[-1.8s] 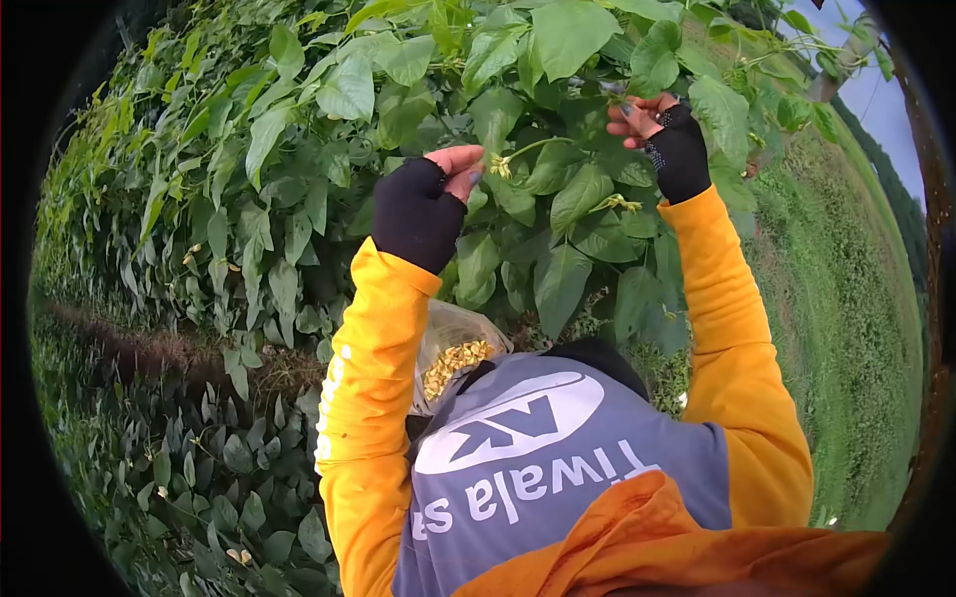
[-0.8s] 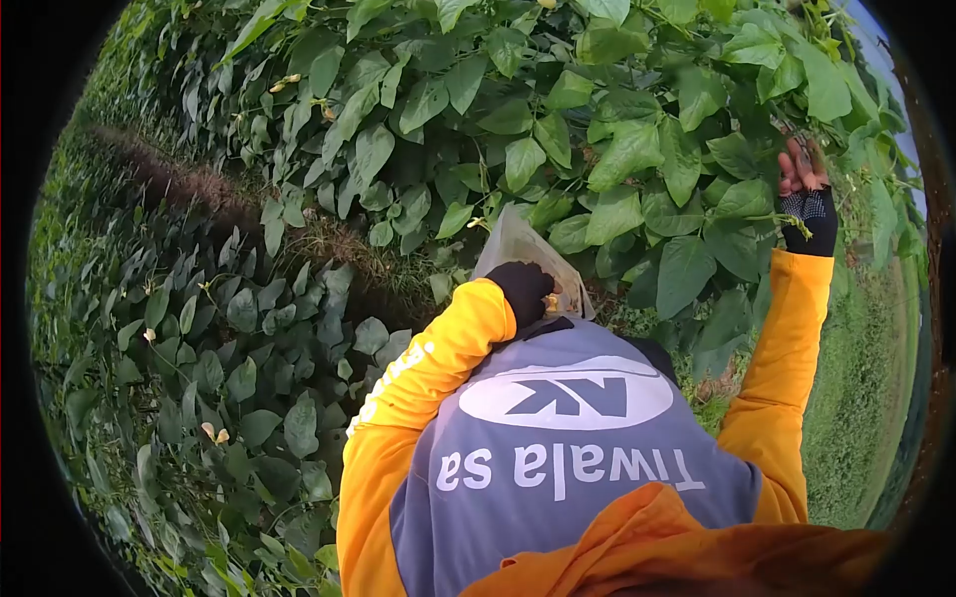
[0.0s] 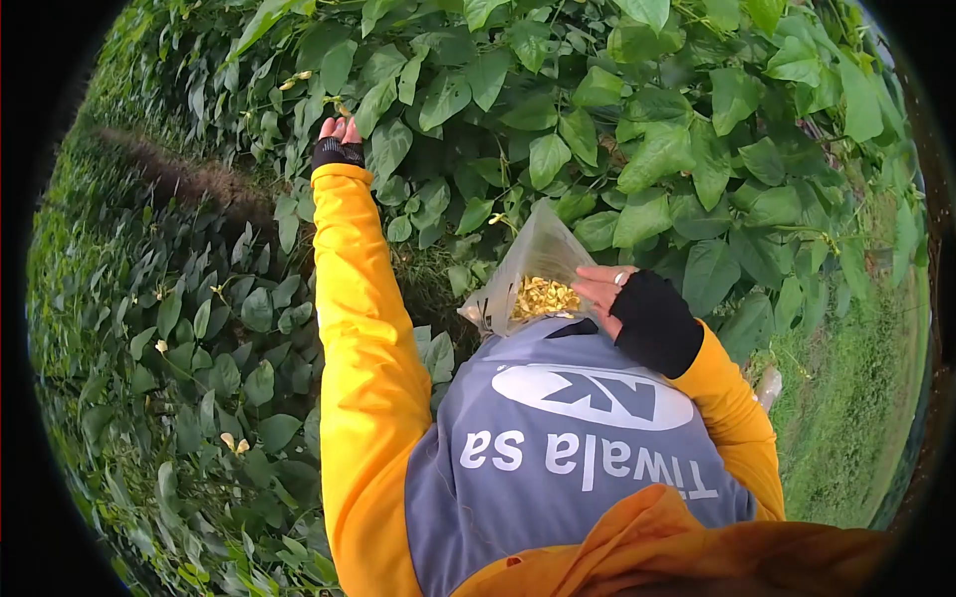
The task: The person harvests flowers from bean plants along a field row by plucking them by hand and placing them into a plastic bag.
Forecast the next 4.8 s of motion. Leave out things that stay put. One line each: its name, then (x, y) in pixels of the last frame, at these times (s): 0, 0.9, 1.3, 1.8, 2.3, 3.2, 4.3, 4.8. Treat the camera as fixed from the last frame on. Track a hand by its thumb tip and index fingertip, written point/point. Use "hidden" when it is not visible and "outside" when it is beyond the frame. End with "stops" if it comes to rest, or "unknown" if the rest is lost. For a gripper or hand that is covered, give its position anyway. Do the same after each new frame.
left hand: (341, 126)/(332, 118) (413, 228)/(414, 220) (477, 345)/(476, 338) (475, 331)/(477, 324) (422, 240)/(426, 229) (469, 211)/(472, 205) (426, 200)/(421, 201) (292, 117)/(279, 105)
right hand: (609, 306)/(589, 287) (531, 225)/(524, 218) (507, 210)/(498, 210) (496, 208)/(491, 203) (497, 209)/(490, 206) (520, 217)/(519, 214) (504, 223)/(504, 203) (382, 174)/(375, 159)

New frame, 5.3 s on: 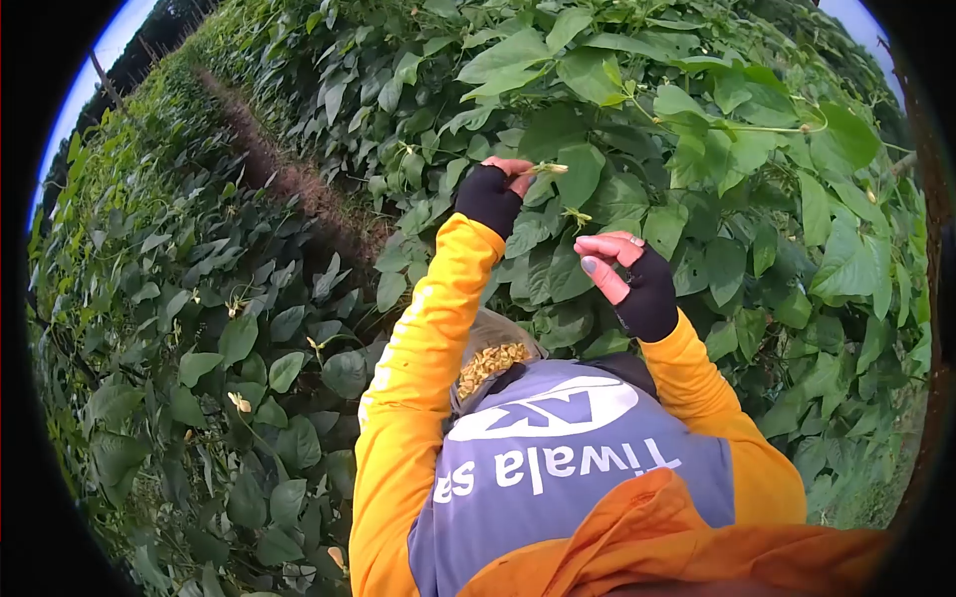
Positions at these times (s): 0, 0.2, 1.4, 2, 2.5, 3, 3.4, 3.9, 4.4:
bunch of long green bean pods: hidden hidden (370, 304) (394, 312) (372, 290) (382, 294) (368, 283) (329, 260) (256, 238)
left hand: (529, 181)/(524, 165) (536, 181)/(530, 173) (392, 330)/(391, 329) (385, 322)/(379, 322) (389, 303)/(392, 303) (373, 314)/(371, 318) (363, 288)/(358, 295) (320, 288)/(322, 281) (267, 274)/(267, 276)
right hand: (588, 264)/(584, 246) (540, 289)/(532, 272) (599, 375)/(599, 375) (605, 421)/(614, 426) (567, 370)/(575, 374) (518, 312)/(523, 312) (432, 238)/(434, 239) (345, 245)/(346, 272) (250, 249)/(253, 251)

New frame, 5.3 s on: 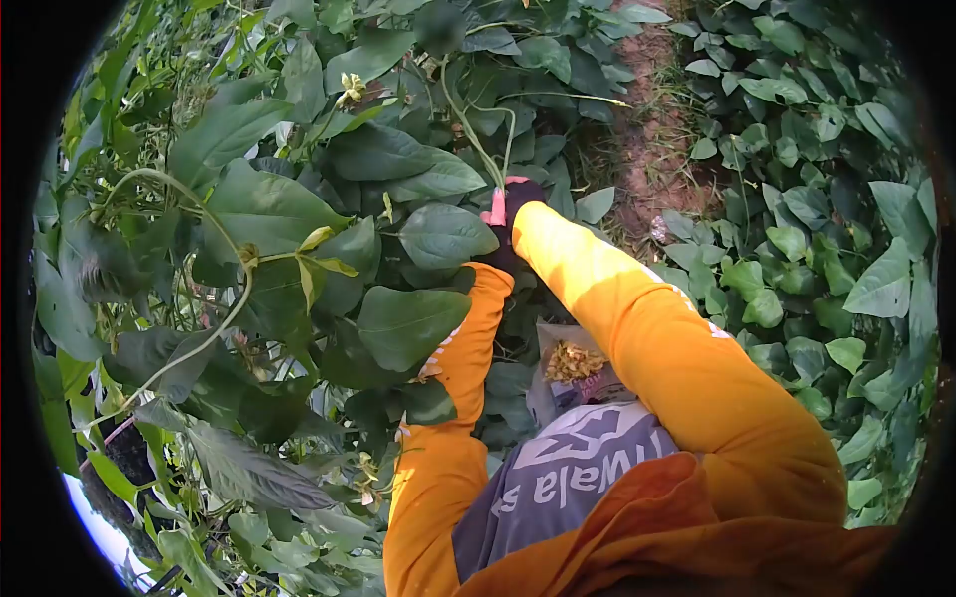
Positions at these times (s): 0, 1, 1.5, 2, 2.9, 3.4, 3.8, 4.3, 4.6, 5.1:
bunch of long green bean pods: (485, 152) hidden hidden (487, 181) stops
single long green bean pod: hidden hidden hidden hidden (637, 290) (624, 258) (606, 126) (515, 113) (534, 110) (574, 127)
left hand: (500, 229)/(483, 206) (443, 225)/(416, 212) (466, 213)/(429, 197) (506, 222)/(468, 191) (594, 290)/(595, 275) (600, 279)/(595, 269) (546, 241)/(544, 234) (545, 225)/(540, 224) (537, 221)/(533, 219) (533, 218)/(528, 214)
right hand: (498, 188)/(499, 192) (359, 173)/(369, 144) (527, 185)/(532, 169) (706, 240)/(707, 231) (628, 351)/(629, 345) (656, 257)/(652, 255) (546, 174)/(555, 150) (525, 126)/(524, 125) (536, 124)/(541, 122) (516, 141)/(530, 128)

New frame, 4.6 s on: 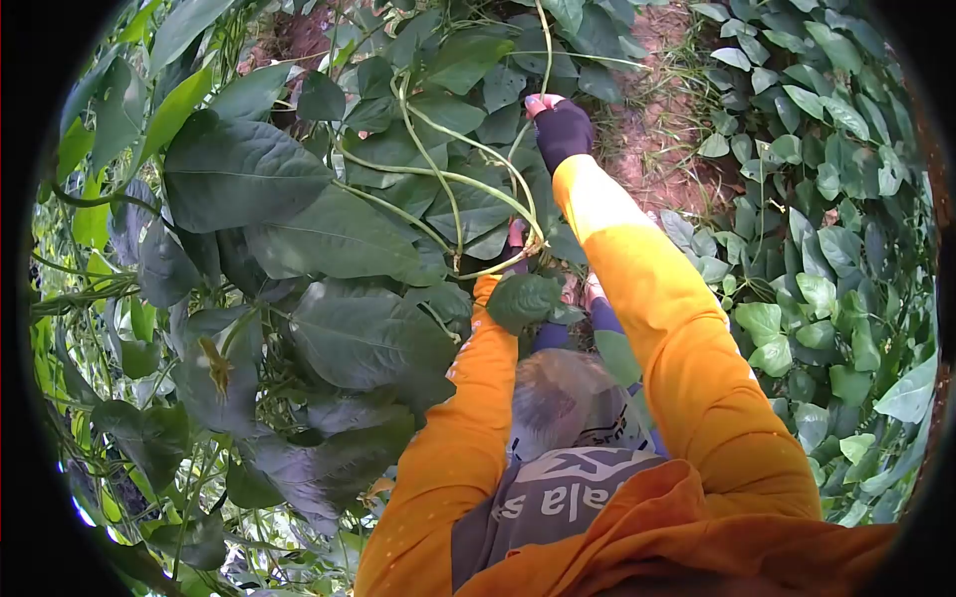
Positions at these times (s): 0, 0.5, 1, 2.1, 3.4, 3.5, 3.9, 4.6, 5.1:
single long green bean pod: (542, 82) (630, 133) (630, 133) (630, 133) hidden hidden hidden hidden hidden
left hand: (515, 223)/(509, 217) (510, 218)/(503, 211) (524, 219)/(514, 211) (545, 218)/(533, 206) (914, 428)/(923, 404) unknown
right hand: (527, 98)/(533, 96) (497, 121)/(517, 103) (601, 250)/(602, 240) (621, 293)/(620, 283) outside outside unknown

